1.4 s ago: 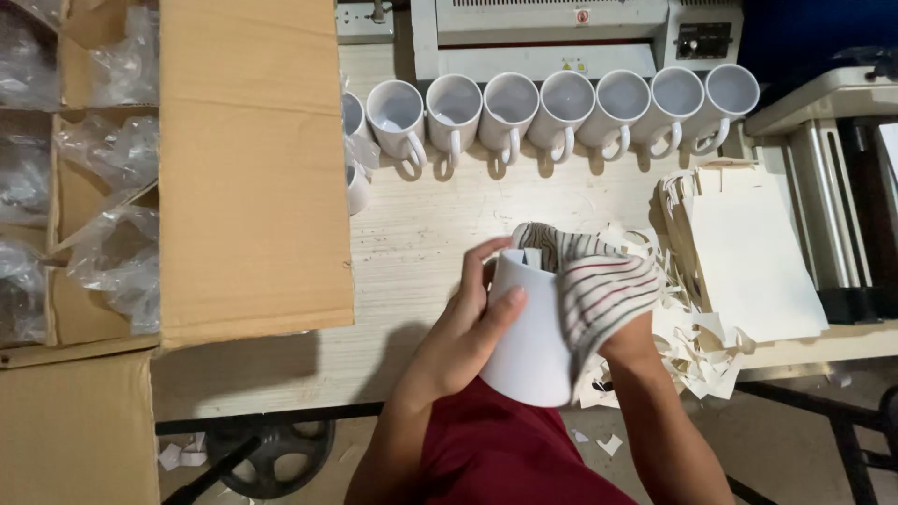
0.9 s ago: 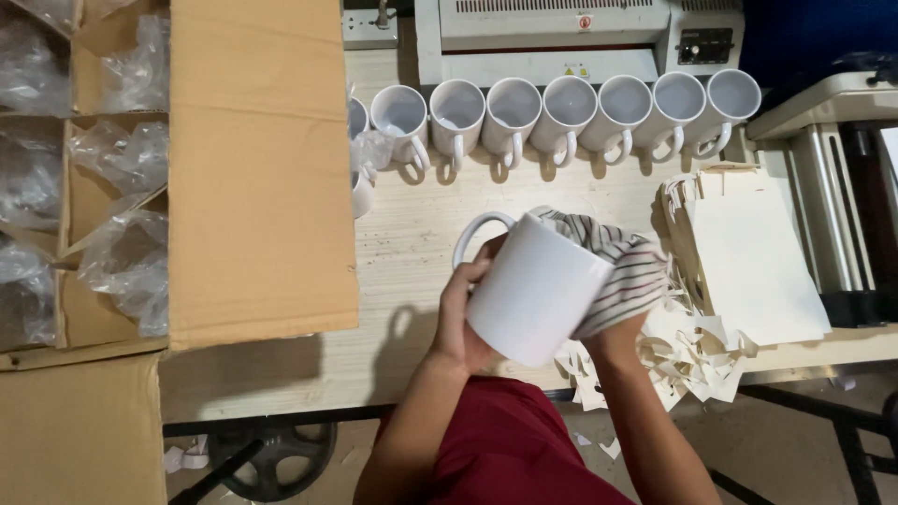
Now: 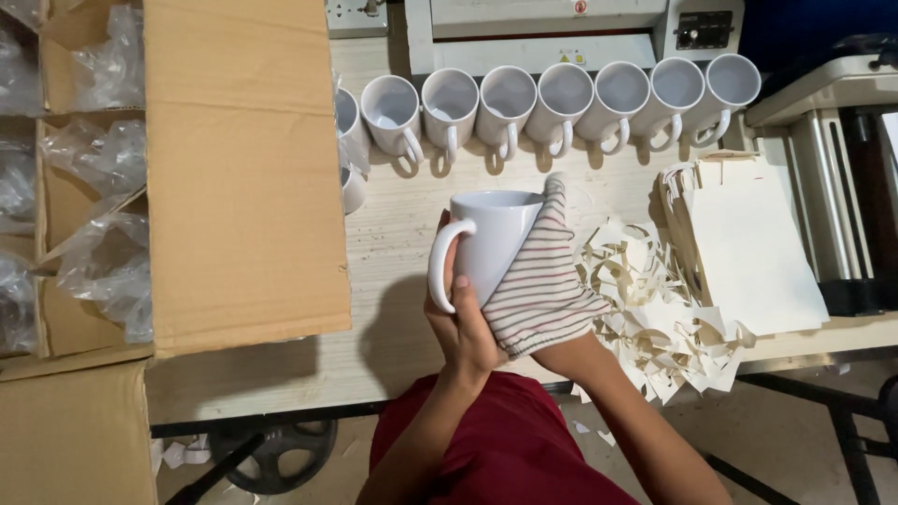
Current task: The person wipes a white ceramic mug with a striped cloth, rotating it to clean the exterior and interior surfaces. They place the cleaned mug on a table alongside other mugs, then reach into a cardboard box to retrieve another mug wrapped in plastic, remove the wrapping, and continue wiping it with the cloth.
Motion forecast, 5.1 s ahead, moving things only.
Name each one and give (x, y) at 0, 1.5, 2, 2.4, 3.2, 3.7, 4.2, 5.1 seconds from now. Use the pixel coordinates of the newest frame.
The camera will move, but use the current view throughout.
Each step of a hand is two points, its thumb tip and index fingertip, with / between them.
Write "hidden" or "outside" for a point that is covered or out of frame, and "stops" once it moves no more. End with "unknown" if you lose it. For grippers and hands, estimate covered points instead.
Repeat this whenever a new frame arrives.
white ceramic mug: (491, 250) (523, 278) (536, 290) (510, 281) (510, 289) (504, 294) (526, 306) (525, 308)
striped cloth: (544, 286) (623, 285) (641, 290) (634, 278) (593, 252) (583, 262) (599, 268) (592, 261)
left hand: (461, 277)/(455, 226) (468, 261)/(530, 269) (500, 298)/(514, 250) (510, 328)/(452, 234) (520, 310)/(475, 242) (466, 269)/(513, 265) (514, 296)/(521, 252) (474, 253)/(510, 233)
right hand: (509, 318)/(500, 284) (553, 304)/(584, 224) (591, 308)/(609, 273) (590, 297)/(590, 265) (566, 263)/(556, 243) (561, 271)/(548, 262) (566, 287)/(564, 265) (558, 272)/(560, 266)

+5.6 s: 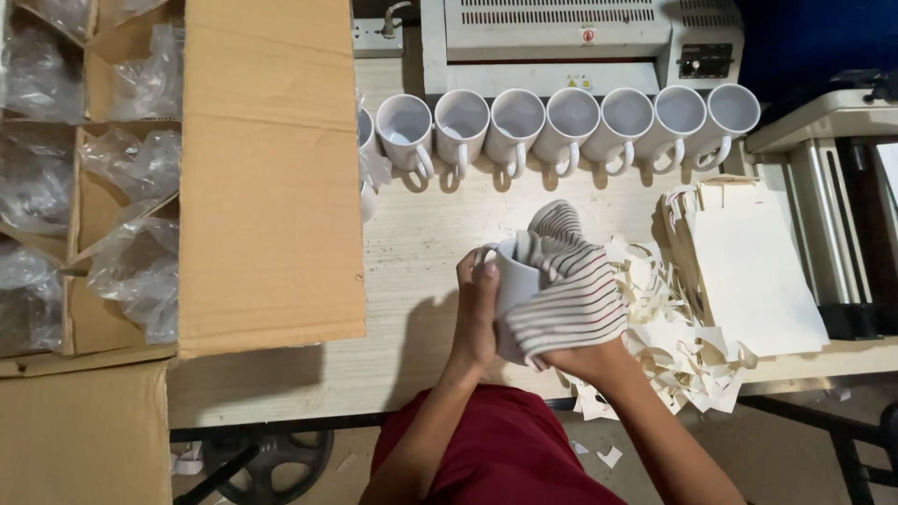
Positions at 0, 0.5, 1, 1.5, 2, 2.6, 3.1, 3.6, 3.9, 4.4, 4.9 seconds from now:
white ceramic mug: (515, 292) (515, 311) (492, 276) (466, 297) (466, 288) (491, 295) (492, 307) (469, 320) (491, 337) (513, 335) (522, 287)
striped cloth: (571, 286) (589, 285) (548, 303) (529, 292) (531, 272) (572, 286) (571, 318) (543, 354) (551, 386) (589, 363) (573, 350)
left hand: (486, 274)/(486, 251) (470, 265)/(502, 264) (426, 275)/(449, 254) (423, 289)/(449, 260) (440, 295)/(458, 271) (516, 320)/(440, 270) (479, 344)/(443, 261) (432, 335)/(423, 249) (478, 405)/(455, 272) (475, 375)/(475, 288) (461, 360)/(483, 291)
right hand: (529, 339)/(533, 301) (578, 303)/(567, 298) (511, 319)/(518, 279) (488, 305)/(489, 294) (508, 289)/(507, 268) (544, 294)/(543, 304) (547, 307)/(548, 315) (528, 344)/(513, 323) (558, 310)/(509, 310) (592, 324)/(552, 308) (556, 347)/(543, 326)

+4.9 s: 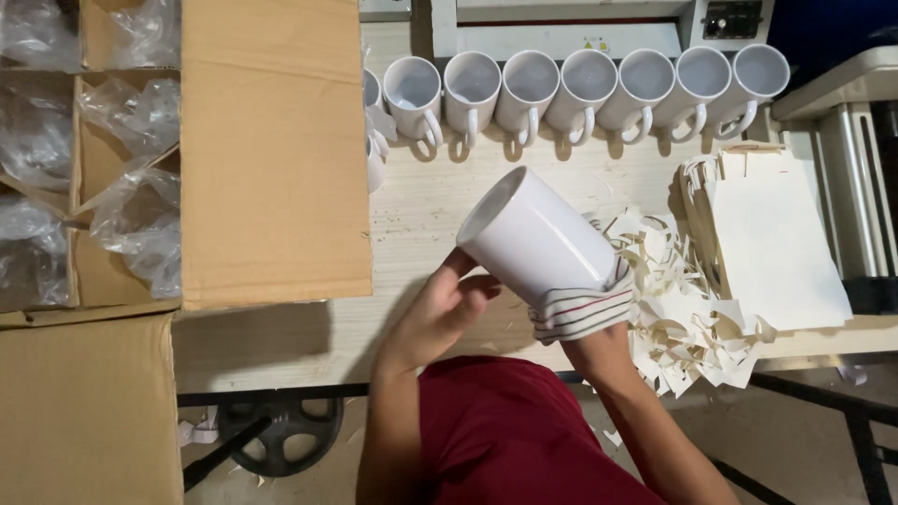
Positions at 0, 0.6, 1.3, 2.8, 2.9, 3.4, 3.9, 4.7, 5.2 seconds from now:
white ceramic mug: (536, 241) (502, 262) (506, 254) (501, 288) (504, 278) (465, 240) (500, 267) (529, 287) (531, 298)
striped cloth: (584, 309) (564, 311) (553, 309) (564, 368) (555, 380) (596, 332) (566, 341) (523, 395) (500, 424)
left hand: (474, 302)/(497, 245) (498, 296)/(499, 237) (495, 271)/(484, 205) (451, 323)/(502, 222) (460, 311)/(503, 222) (404, 241)/(457, 214) (479, 286)/(473, 232) (520, 317)/(490, 231) (494, 324)/(522, 242)
right hand: (568, 304)/(555, 286) (573, 271)/(533, 264) (528, 305)/(521, 276) (572, 335)/(565, 318) (568, 341)/(563, 322) (560, 373)/(558, 330) (515, 370)/(500, 335) (513, 315)/(493, 284) (541, 262)/(503, 259)

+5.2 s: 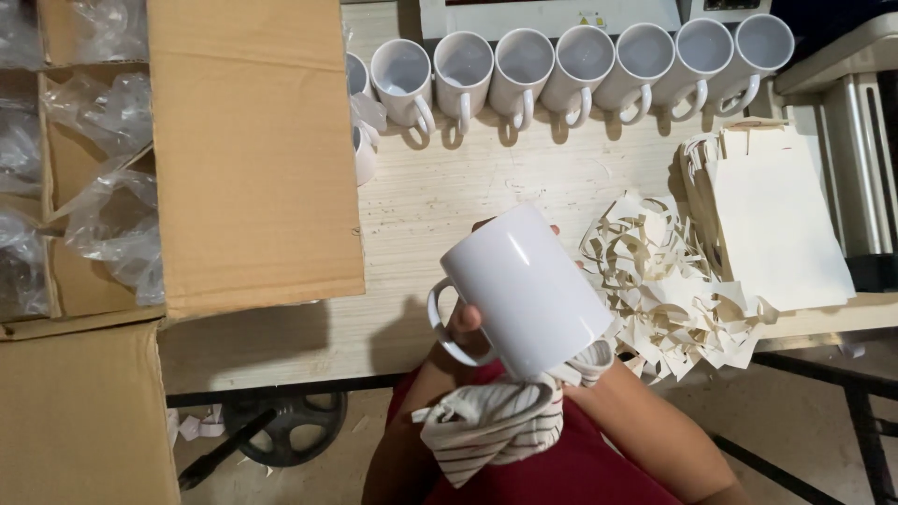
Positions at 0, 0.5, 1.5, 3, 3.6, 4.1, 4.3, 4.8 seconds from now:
white ceramic mug: (526, 293) (526, 309) (533, 282) (506, 268) (473, 246) (511, 264) (525, 274) (525, 280)
striped cloth: (498, 421) (505, 405) (545, 368) (533, 361) (600, 322) (557, 343) (556, 349) (539, 357)
left hand: (487, 328)/(514, 236) (490, 340)/(519, 229) (488, 274)/(513, 230) (427, 265)/(519, 220) (402, 243)/(476, 199) (452, 263)/(505, 223) (470, 279)/(525, 241) (484, 292)/(526, 236)
right hand: (535, 254)/(496, 252) (538, 263)/(507, 259) (508, 240)/(496, 224) (515, 333)/(507, 297) (535, 265)/(538, 255) (520, 311)/(523, 276) (507, 312)/(505, 264) (525, 284)/(522, 250)

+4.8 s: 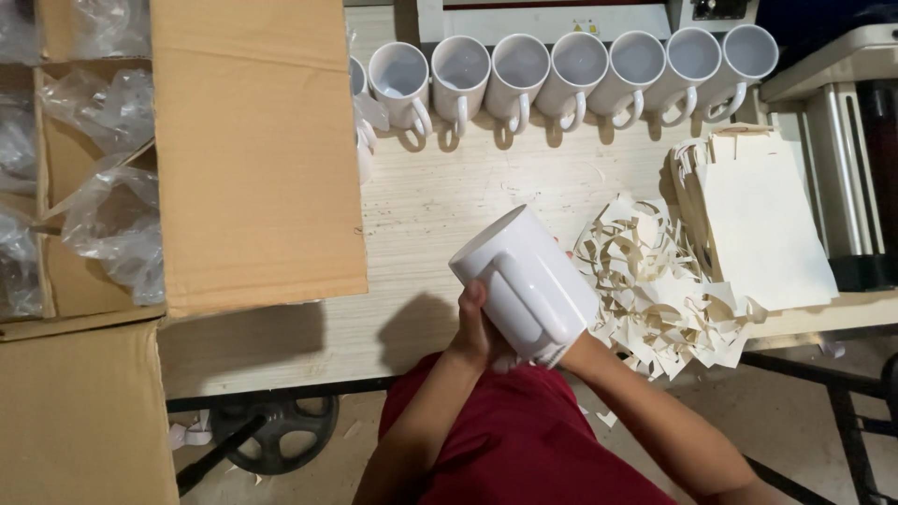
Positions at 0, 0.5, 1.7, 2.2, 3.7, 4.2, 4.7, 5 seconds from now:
white ceramic mug: (525, 283) (541, 282) (547, 252) (524, 261) (494, 264) (509, 300) (497, 285) (478, 258)
striped cloth: (537, 359) (524, 374) (572, 338) (578, 269) (575, 285) (577, 322) (565, 327) (575, 333)
left hand: (488, 293)/(526, 239) (505, 308)/(516, 228) (517, 261)/(514, 209) (519, 258)/(507, 232) (488, 260)/(448, 215) (468, 280)/(490, 227) (445, 264)/(490, 224) (405, 237)/(464, 215)
right hand: (523, 287)/(519, 253) (557, 272)/(549, 250) (546, 237)/(521, 226) (493, 279)/(490, 262) (522, 303)/(541, 254) (523, 311)/(544, 260) (549, 336)/(552, 308) (544, 331)/(548, 307)

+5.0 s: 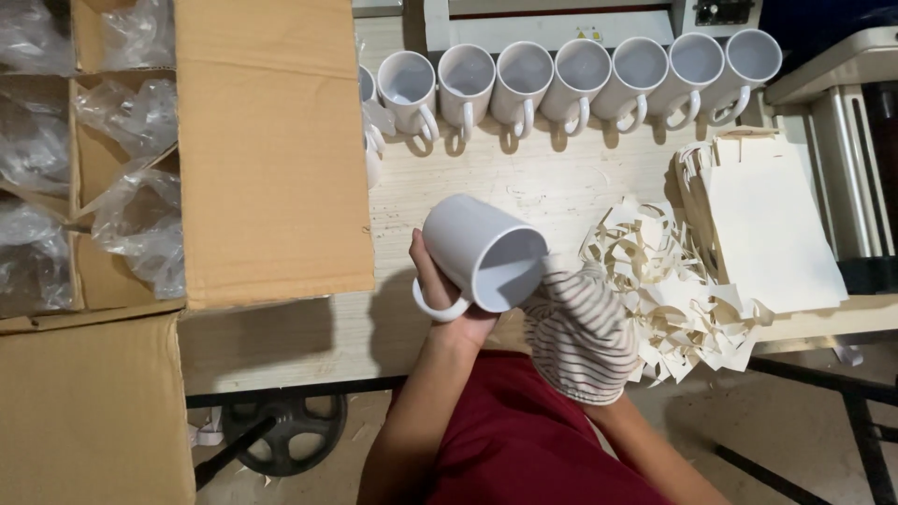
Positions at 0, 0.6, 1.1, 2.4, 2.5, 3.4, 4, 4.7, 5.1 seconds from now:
white ceramic mug: (483, 254) (523, 256) (536, 250) (488, 251) (496, 255) (466, 243) (492, 252) (524, 293) (507, 309)
striped cloth: (582, 331) (566, 316) (579, 312) (543, 309) (544, 308) (572, 265) (560, 228) (569, 231) (560, 254)
left hand: (411, 233)/(469, 212) (448, 221)/(496, 211) (463, 217)/(510, 212) (421, 226)/(462, 213) (429, 227)/(469, 214) (399, 229)/(450, 207) (424, 231)/(477, 214) (477, 223)/(521, 227) (460, 213)/(512, 212)
right hand: (550, 329)/(555, 305) (524, 322)/(523, 276) (556, 290)/(559, 306) (522, 340)/(517, 319) (520, 341)/(514, 319) (547, 278)/(547, 249) (534, 240)/(525, 205) (541, 230)/(542, 219) (553, 264)/(548, 232)

